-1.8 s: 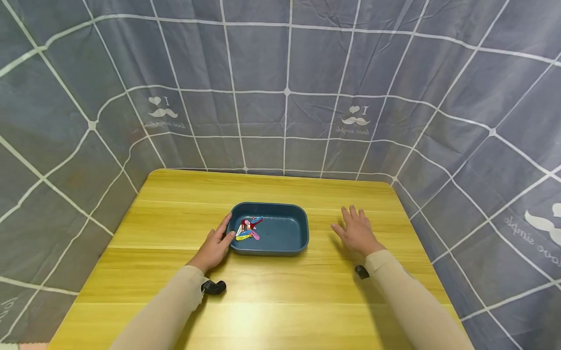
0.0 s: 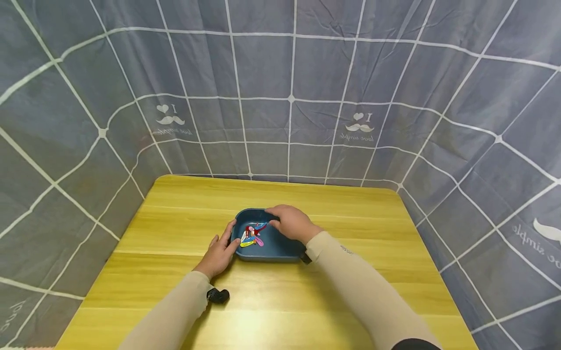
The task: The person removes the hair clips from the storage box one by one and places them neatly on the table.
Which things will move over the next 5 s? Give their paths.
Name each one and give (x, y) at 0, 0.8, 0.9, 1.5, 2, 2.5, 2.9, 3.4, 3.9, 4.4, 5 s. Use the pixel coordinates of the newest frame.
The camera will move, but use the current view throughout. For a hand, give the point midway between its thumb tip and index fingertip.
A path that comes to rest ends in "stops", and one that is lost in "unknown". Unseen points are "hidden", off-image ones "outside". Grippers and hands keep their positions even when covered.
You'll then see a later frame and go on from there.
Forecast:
light blue hair clip: (261, 227) hidden hidden hidden hidden hidden (256, 226) (260, 221) (286, 200) (319, 202) (323, 219)
right hand: (264, 218) (251, 222) (251, 224) (254, 233) (248, 234) (251, 234) (251, 230) (253, 221) (280, 199) (315, 200) (318, 219)

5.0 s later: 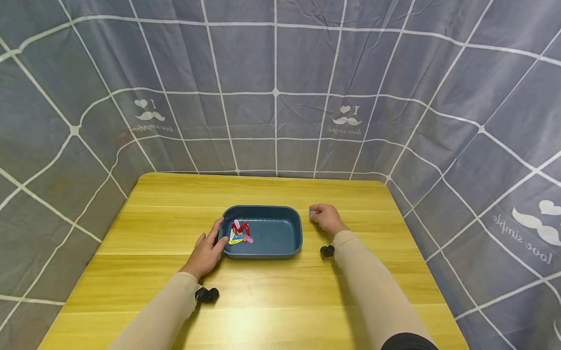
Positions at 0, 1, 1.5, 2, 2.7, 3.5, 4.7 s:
right hand: (307, 214) (306, 216) (306, 217) (306, 217) (308, 215) (300, 195) (265, 201)

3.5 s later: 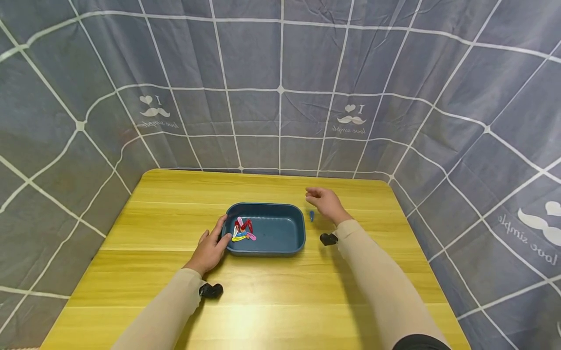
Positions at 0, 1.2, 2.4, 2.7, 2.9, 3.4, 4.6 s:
right hand: (304, 194) (269, 199) (247, 216) (245, 219) (245, 222) stops

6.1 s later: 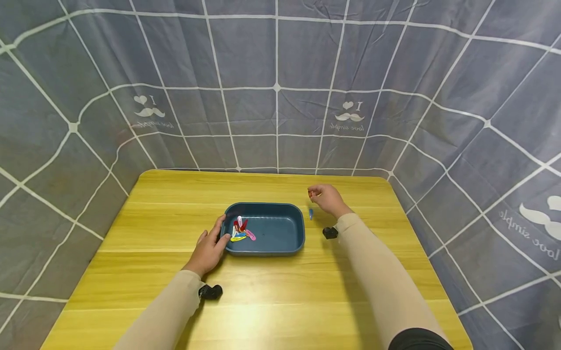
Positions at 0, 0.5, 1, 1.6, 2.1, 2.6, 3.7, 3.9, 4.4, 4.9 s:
red hair clip: (310, 194) (318, 203) (317, 209) (317, 211) (317, 213) stops
right hand: (306, 194) (315, 201) (314, 210) (313, 211) (313, 212) (314, 213) (318, 212) (320, 206) (292, 198) (264, 206)

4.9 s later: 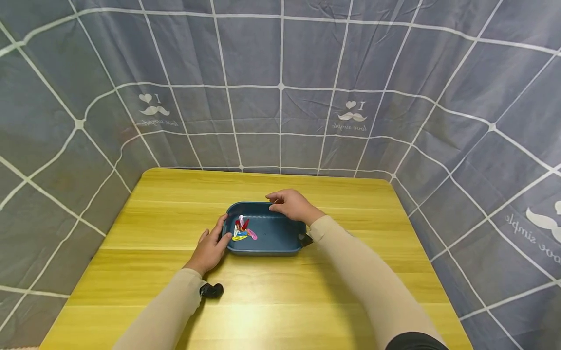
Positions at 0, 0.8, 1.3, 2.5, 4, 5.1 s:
white hair clip: (236, 230) (236, 230) (236, 230) hidden (241, 223) (275, 199)
right hand: (264, 203) (240, 219) (234, 226) (234, 234) (239, 226) (265, 203)

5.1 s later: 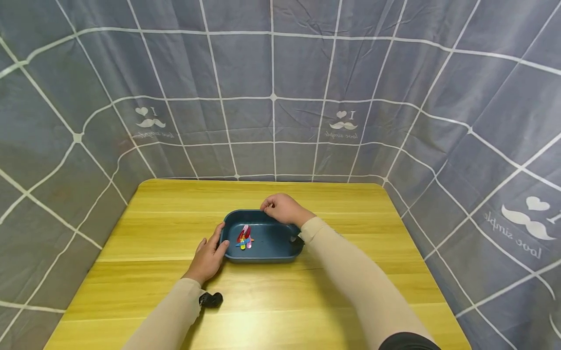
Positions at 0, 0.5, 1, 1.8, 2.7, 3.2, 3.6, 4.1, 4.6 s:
white hair clip: (270, 206) (284, 203) (308, 196) (324, 217) (319, 217) stops
right hand: (260, 210) (279, 200) (302, 196) (320, 215) (316, 218) stops

